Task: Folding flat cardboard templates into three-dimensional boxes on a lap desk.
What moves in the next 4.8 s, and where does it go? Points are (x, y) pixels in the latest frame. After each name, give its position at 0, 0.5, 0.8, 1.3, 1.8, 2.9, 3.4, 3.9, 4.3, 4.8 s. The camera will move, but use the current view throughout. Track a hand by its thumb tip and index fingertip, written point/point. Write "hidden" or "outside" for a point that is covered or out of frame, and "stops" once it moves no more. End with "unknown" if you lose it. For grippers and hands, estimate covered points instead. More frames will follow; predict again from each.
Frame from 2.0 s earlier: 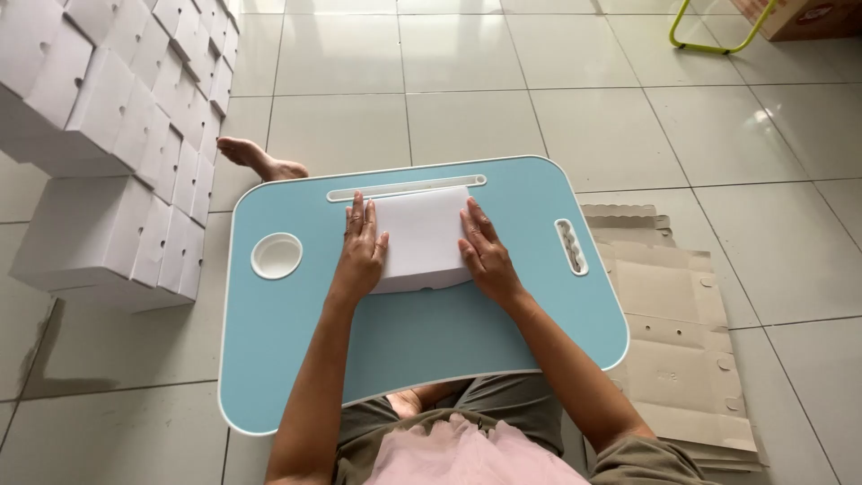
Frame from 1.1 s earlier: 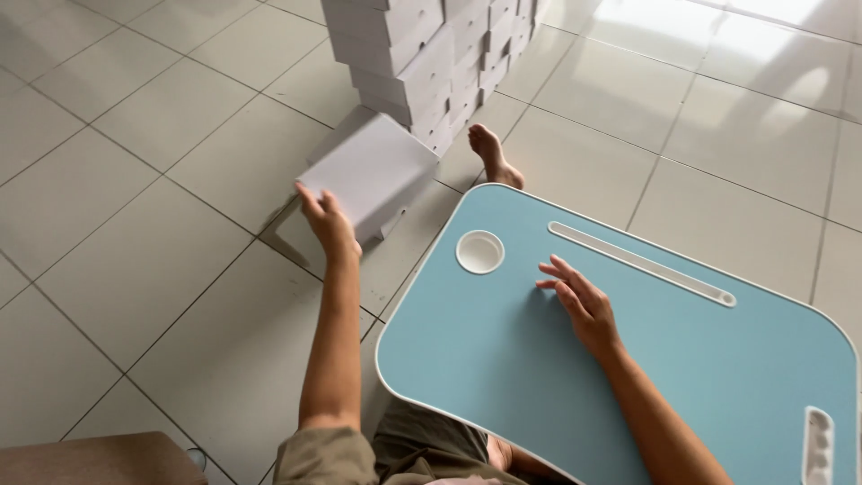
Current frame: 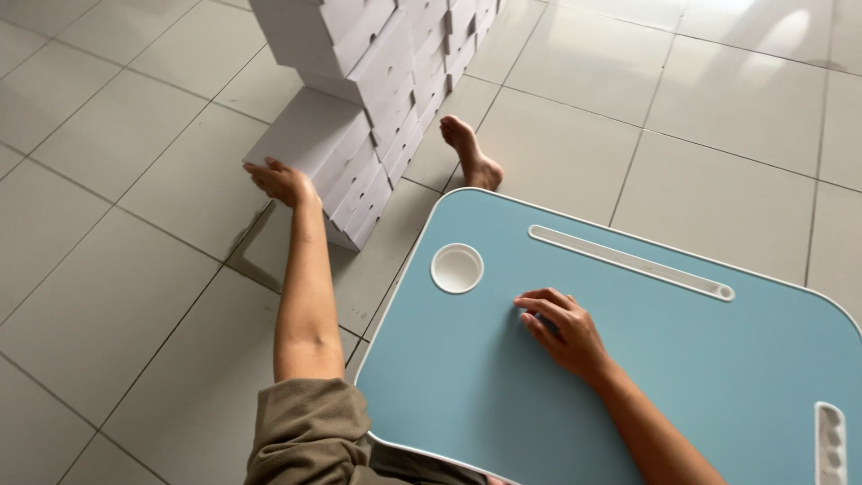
white folded cardboard box: (310, 139) (333, 191) stops
brown and white cardboard box template: outside outside outside outside outside outside outside (688, 409) (672, 391) (654, 379)
left hand: (269, 157)/(245, 165) (291, 139)/(243, 134) (502, 322)/(507, 278) (622, 361)/(623, 310) outside outside outside (579, 342)/(585, 322) (561, 446)/(598, 395) outside/(572, 438)
right hand: (523, 315)/(514, 304) (529, 322)/(523, 313) (546, 322)/(536, 305) (726, 374)/(732, 349) outside outside outside (597, 425)/(612, 376) (607, 477)/(617, 409) outside/(619, 448)

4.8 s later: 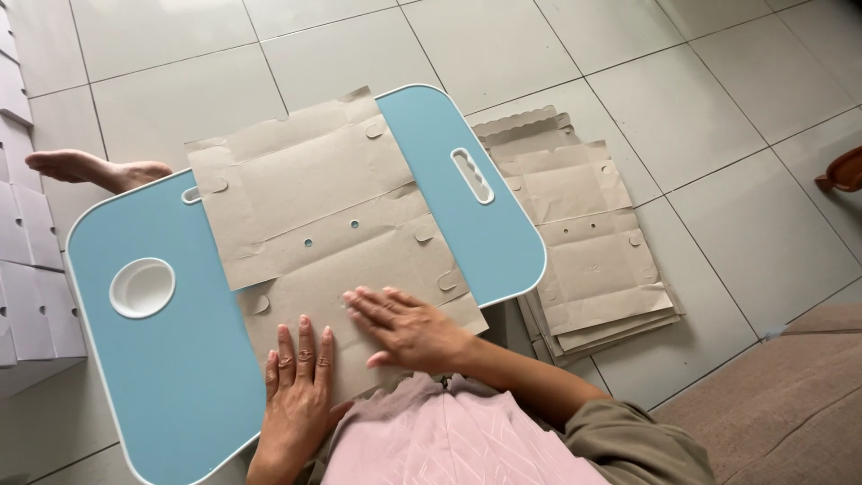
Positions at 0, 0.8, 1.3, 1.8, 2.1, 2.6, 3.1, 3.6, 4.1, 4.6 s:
brown and white cardboard box template: (334, 245) (328, 271) (323, 258) (324, 250) (326, 251) (333, 276) (323, 243) (328, 238) (346, 242) (335, 232)
left hand: (355, 405)/(323, 333) (312, 419)/(315, 390) (315, 376)/(330, 332) (363, 384)/(314, 340) (374, 381)/(338, 331) (281, 408)/(279, 393) (235, 268)/(194, 236) (307, 271)/(297, 237) (343, 287)/(325, 248) (353, 292)/(322, 244)
right hand: (372, 363)/(351, 310) (444, 360)/(422, 339) (420, 292)/(412, 270) (403, 357)/(407, 290) (390, 378)/(386, 307) (461, 322)/(447, 314) (406, 196)/(413, 155) (402, 203)/(397, 169) (334, 205)/(321, 190) (313, 158)/(320, 138)

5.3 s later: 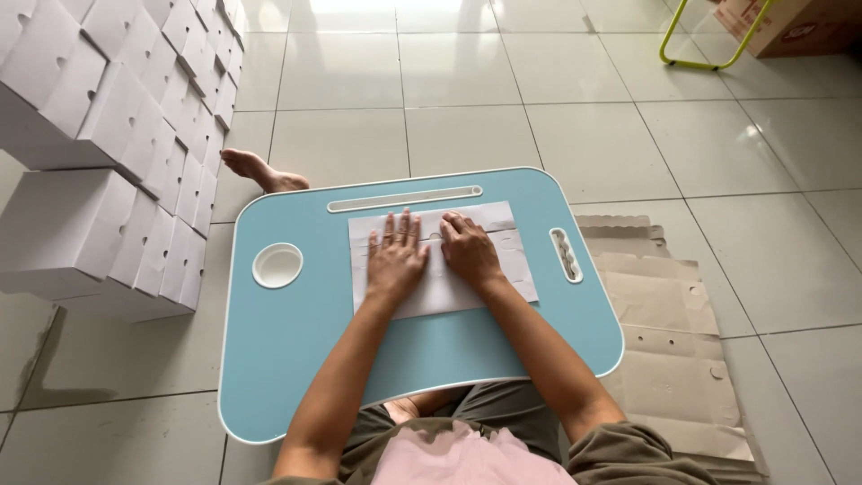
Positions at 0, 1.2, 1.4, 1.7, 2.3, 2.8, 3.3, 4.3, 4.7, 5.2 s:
left hand: (428, 249)/(417, 219) (439, 248)/(429, 217) (399, 242)/(386, 216) (398, 242)/(387, 216) (393, 241)/(381, 213) (422, 254)/(404, 230) (420, 288)/(410, 232) (413, 377)/(405, 352) (384, 371)/(369, 332) (358, 391)/(357, 375)
right hand: (444, 236)/(441, 222) (477, 225)/(497, 203) (467, 222)/(491, 201) (405, 251)/(411, 220) (495, 222)/(500, 214) (461, 251)/(469, 223) (459, 261)/(475, 232) (444, 392)/(445, 341) (498, 358)/(500, 316) (545, 353)/(547, 349)

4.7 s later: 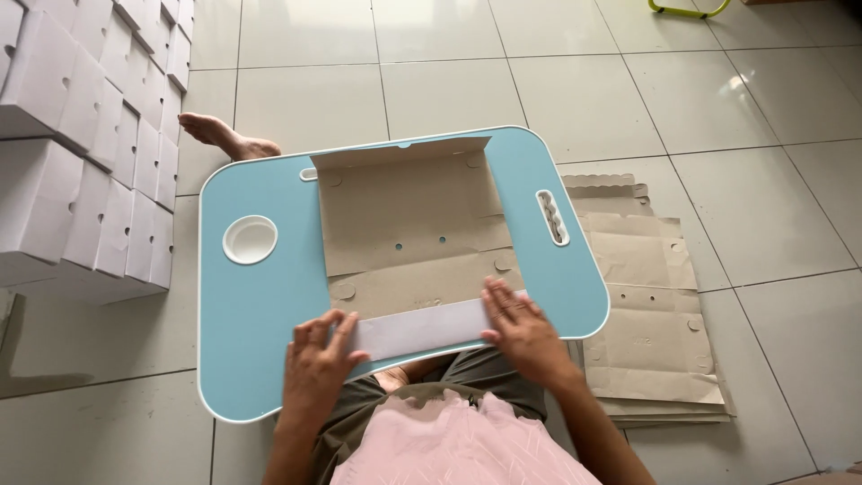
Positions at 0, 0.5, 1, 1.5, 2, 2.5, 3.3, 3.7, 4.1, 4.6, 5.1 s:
brown and white cardboard box template: (420, 248) (417, 252) (413, 253) (411, 248) (413, 245) (402, 249) (399, 252) (408, 246) (414, 245) (415, 249) (407, 251)
left hand: (368, 353)/(351, 314) (341, 374)/(340, 359) (382, 361)/(391, 336) (436, 370)/(466, 330) (447, 363)/(465, 328) (465, 392)/(462, 339) (338, 299)/(326, 268) (430, 280)/(422, 240) (437, 282)/(435, 243) (439, 289)/(436, 247) (314, 194)/(306, 175)
right hand: (483, 334)/(484, 292) (530, 327)/(533, 323) (490, 331)/(477, 313) (468, 332)/(463, 304) (524, 261)/(509, 228) (430, 273)/(441, 231) (427, 277)/(434, 235) (430, 272)/(436, 233) (486, 173)/(487, 154) (437, 183)/(435, 169) (424, 189)/(424, 170)

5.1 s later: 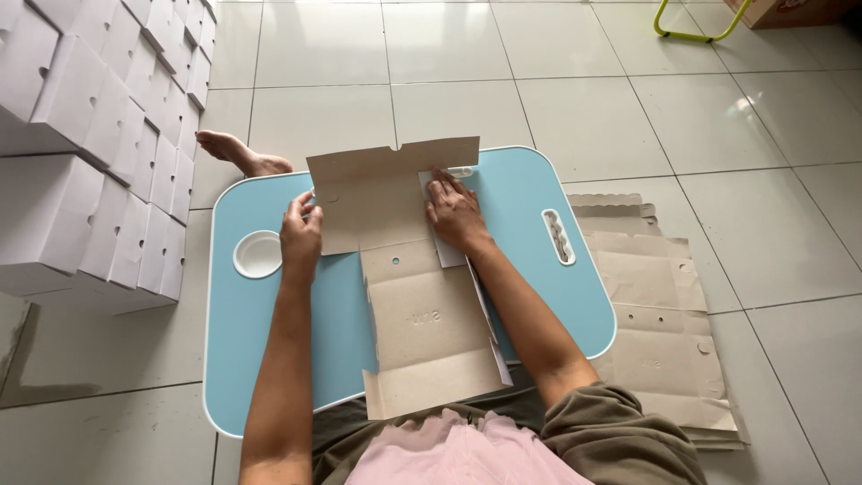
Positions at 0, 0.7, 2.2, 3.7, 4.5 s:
left hand: (320, 210)/(312, 190) (380, 209)/(341, 178) (384, 200)/(364, 172) (447, 388)/(417, 328) (402, 390)/(401, 384)
right hand: (428, 205)/(430, 186) (429, 199)/(470, 149) (419, 187)/(427, 162) (436, 386)/(459, 316) (474, 372)/(479, 368)

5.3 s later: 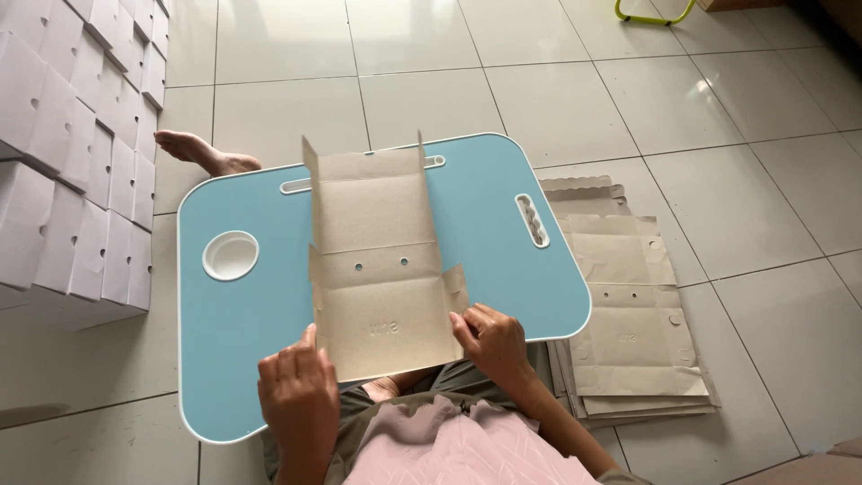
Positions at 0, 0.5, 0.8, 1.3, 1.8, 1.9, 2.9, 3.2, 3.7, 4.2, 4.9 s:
brown and white cardboard box template: (381, 263) (368, 257) (366, 254) (366, 255) (361, 255) (361, 254) (394, 241) (398, 236) (401, 234) (399, 234) (388, 238)
left hand: (315, 351)/(305, 331) (431, 358)/(431, 337) (427, 353)/(424, 333) (427, 350)/(424, 330) (427, 352)/(426, 324) (429, 355)/(426, 318) (364, 341)/(356, 316) (387, 345)/(363, 308) (396, 337)/(371, 304) (381, 334)/(367, 313) (361, 321)/(344, 301)
right hand: (457, 316)/(471, 338) (444, 331)/(435, 323) (445, 332)/(434, 320) (442, 331)/(449, 288) (436, 332)/(436, 318) (435, 334)/(435, 320) (411, 350)/(419, 319) (407, 356)/(405, 336) (419, 337)/(413, 321) (398, 346)/(392, 328) (394, 347)/(384, 336)

